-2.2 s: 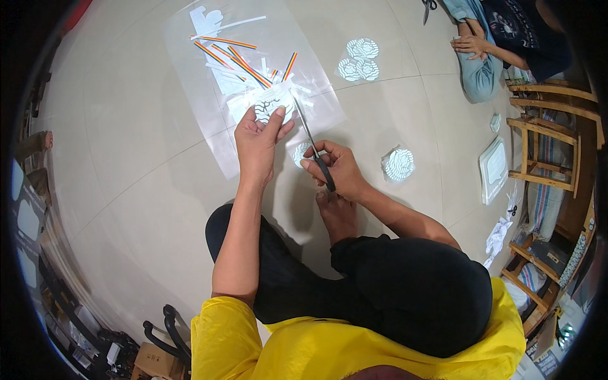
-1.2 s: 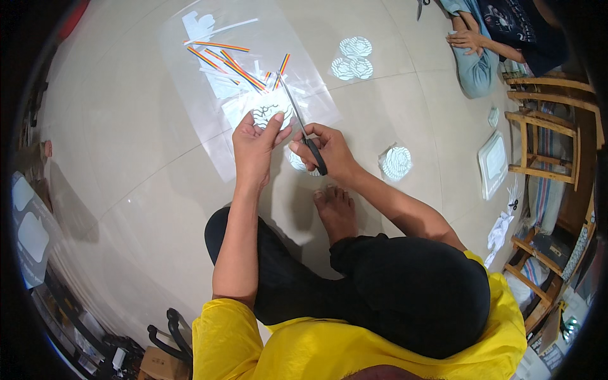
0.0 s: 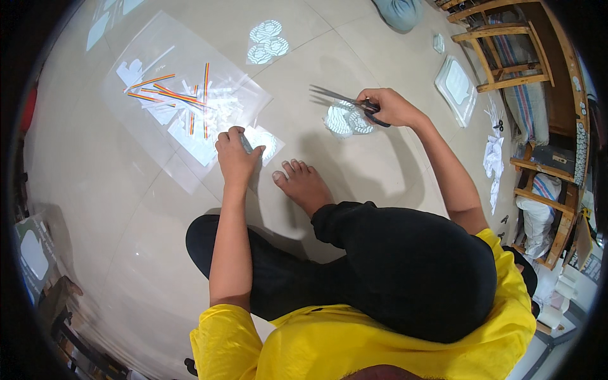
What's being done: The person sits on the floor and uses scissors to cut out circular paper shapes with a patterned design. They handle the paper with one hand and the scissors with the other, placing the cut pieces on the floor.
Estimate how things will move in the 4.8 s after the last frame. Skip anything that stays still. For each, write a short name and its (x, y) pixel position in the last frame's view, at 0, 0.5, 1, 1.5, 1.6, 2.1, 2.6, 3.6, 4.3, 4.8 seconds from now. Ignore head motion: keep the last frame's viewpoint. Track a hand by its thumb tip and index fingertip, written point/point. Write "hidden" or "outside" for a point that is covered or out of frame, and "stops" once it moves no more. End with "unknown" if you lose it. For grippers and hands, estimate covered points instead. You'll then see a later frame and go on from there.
black-handled scissors: (357, 104) (333, 125) (304, 102) (248, 95) (244, 90) (250, 137) (250, 134) (246, 130) (241, 125) (234, 117)
round patterned paper cutout: (248, 142) (245, 140) (236, 138) (219, 124) (213, 121) (190, 111) stops
left hand: (260, 148)/(241, 131) (256, 147)/(241, 128) (246, 141)/(232, 130) (230, 115)/(232, 113) (226, 115)/(227, 113) (207, 111)/(206, 107) (207, 111)/(208, 106) stops
right hand: (370, 117)/(361, 107) (343, 112)/(337, 111) (318, 118)/(308, 98) (238, 113)/(242, 98) (234, 108)/(239, 93) (241, 151)/(245, 143) (239, 147)/(245, 140) (237, 142)/(242, 138) (230, 137)/(236, 133) (226, 131)/(233, 128)

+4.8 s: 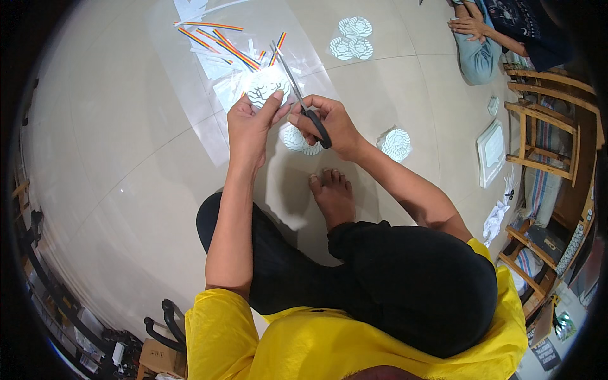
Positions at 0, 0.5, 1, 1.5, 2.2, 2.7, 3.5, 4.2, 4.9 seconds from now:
black-handled scissors: (303, 107) (305, 97) (323, 87) (316, 117) (310, 133) (310, 127) (308, 116) (327, 80) (311, 134)
round patterned paper cutout: (268, 89) (266, 91) (284, 96) (266, 89) (268, 88) (269, 87) (275, 90) (288, 99) (263, 86)
right hand: (290, 120)/(295, 117) (292, 106)/(294, 104) (304, 101)/(310, 84) (299, 130)/(304, 114) (297, 145)/(301, 137) (295, 137)/(299, 131) (293, 124)/(295, 120) (307, 93)/(313, 77) (297, 145)/(299, 137)

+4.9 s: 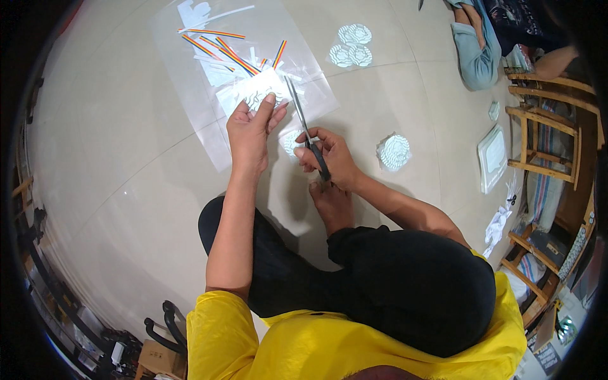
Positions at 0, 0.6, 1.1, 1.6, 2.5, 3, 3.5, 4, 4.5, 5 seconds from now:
black-handled scissors: (310, 141) (308, 138) (309, 136) (360, 96) (407, 127) (398, 116) (387, 125) (375, 125) (371, 127) (350, 127)
round patterned paper cutout: (263, 93) (266, 94) (269, 95) (303, 108) (396, 151) stops
round patterned paper cutout: (290, 143) (290, 143) (290, 143) (290, 143) (294, 138) (291, 138) (311, 156) (315, 158) (309, 158) (296, 157)
left hand: (272, 97)/(270, 92) (276, 98)/(272, 90) (278, 100)/(274, 93) (301, 115)/(304, 106) (303, 145)/(287, 125) (296, 144)/(284, 121) (310, 162)/(299, 130) (313, 169)/(311, 143) (310, 162)/(304, 142) (298, 152)/(295, 143)
right hand: (296, 151)/(299, 143) (295, 151)/(299, 145) (295, 146)/(299, 141) (341, 102)/(346, 90) (404, 140)/(412, 126) (388, 130)/(399, 115) (378, 140)/(387, 125) (367, 141)/(375, 126) (363, 145)/(371, 129) (344, 144)/(350, 128)

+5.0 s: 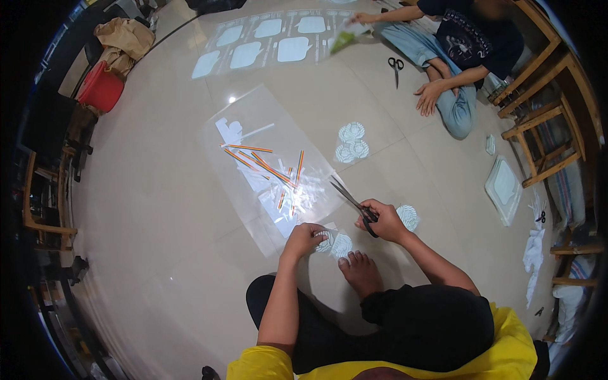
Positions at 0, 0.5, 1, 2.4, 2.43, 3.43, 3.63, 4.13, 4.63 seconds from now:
black-handled scissors: (361, 209) (358, 201) (330, 178) (329, 225) (328, 224) (328, 220) stops
round patterned paper cutout: (325, 241) (317, 208) (307, 198) (291, 194) (291, 195) (295, 196) stops
left hand: (326, 237)/(323, 231) (313, 207)/(310, 207) (304, 197)/(302, 194) (293, 193)/(294, 188) (294, 193)/(294, 189) (299, 195)/(299, 191) stops
right hand: (358, 223)/(361, 210) (349, 214)/(352, 202) (318, 189)/(322, 177) (320, 233)/(322, 228) (320, 233)/(322, 228) (317, 228)/(320, 224) stops

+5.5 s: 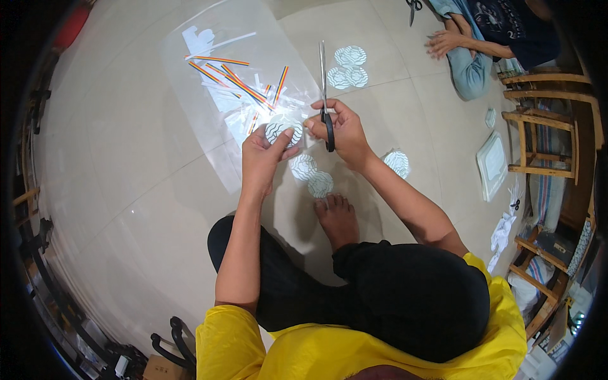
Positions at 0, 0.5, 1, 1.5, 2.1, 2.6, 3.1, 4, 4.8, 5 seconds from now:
black-handled scissors: (326, 112) (322, 117) (319, 166) (316, 169) (316, 169) (316, 165) (315, 156) (332, 123) (318, 171) (319, 168)
round patterned paper cutout: (283, 132) (284, 129) (270, 123) (272, 125) (274, 125) (278, 125) (281, 127) (289, 132) (274, 121) (275, 120)
left hand: (290, 129)/(286, 121) (285, 123)/(284, 119) (282, 125)/(280, 122) (283, 126)/(281, 122) (284, 127)/(282, 123) (287, 128)/(286, 125) (291, 131)/(288, 127) (284, 130)/(286, 127) (286, 123)/(279, 112) (287, 123)/(279, 111)
right hand: (308, 122)/(313, 109) (306, 131)/(311, 113) (305, 176)/(308, 165) (304, 178)/(305, 170) (304, 178)/(307, 172) (302, 174)/(306, 168) (301, 166)/(305, 161) (315, 136)/(320, 120) (306, 181)/(310, 172) (307, 177)/(308, 169)

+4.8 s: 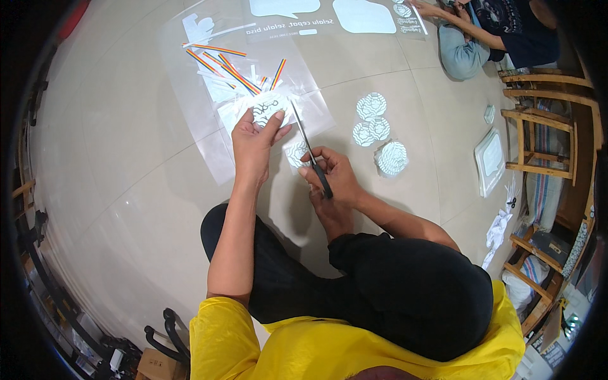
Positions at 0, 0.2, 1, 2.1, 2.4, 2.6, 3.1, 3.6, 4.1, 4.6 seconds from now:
black-handled scissors: (313, 161) (314, 159) (312, 151) (307, 140) (305, 136) (298, 131) (342, 114) (405, 148) (384, 153) (385, 145)
round patterned paper cutout: (269, 110) (270, 109) (271, 108) (273, 114) (273, 114) (260, 112) (313, 116) (389, 158) (391, 165) (391, 165)
left hand: (281, 113)/(274, 102) (282, 112)/(274, 101) (283, 112)/(274, 99) (276, 110)/(277, 105) (275, 110)/(278, 105) (260, 109)/(265, 106) (298, 122)/(308, 120) (300, 159)/(294, 134) (302, 162)/(298, 139) (309, 172)/(311, 144)
right hand: (301, 172)/(305, 163) (301, 168)/(303, 160) (297, 160)/(301, 155) (292, 148)/(296, 143) (290, 145)/(295, 141) (287, 142)/(291, 140) (323, 122)/(329, 110) (404, 162)/(407, 146) (399, 150)/(392, 142) (400, 160)/(394, 136)

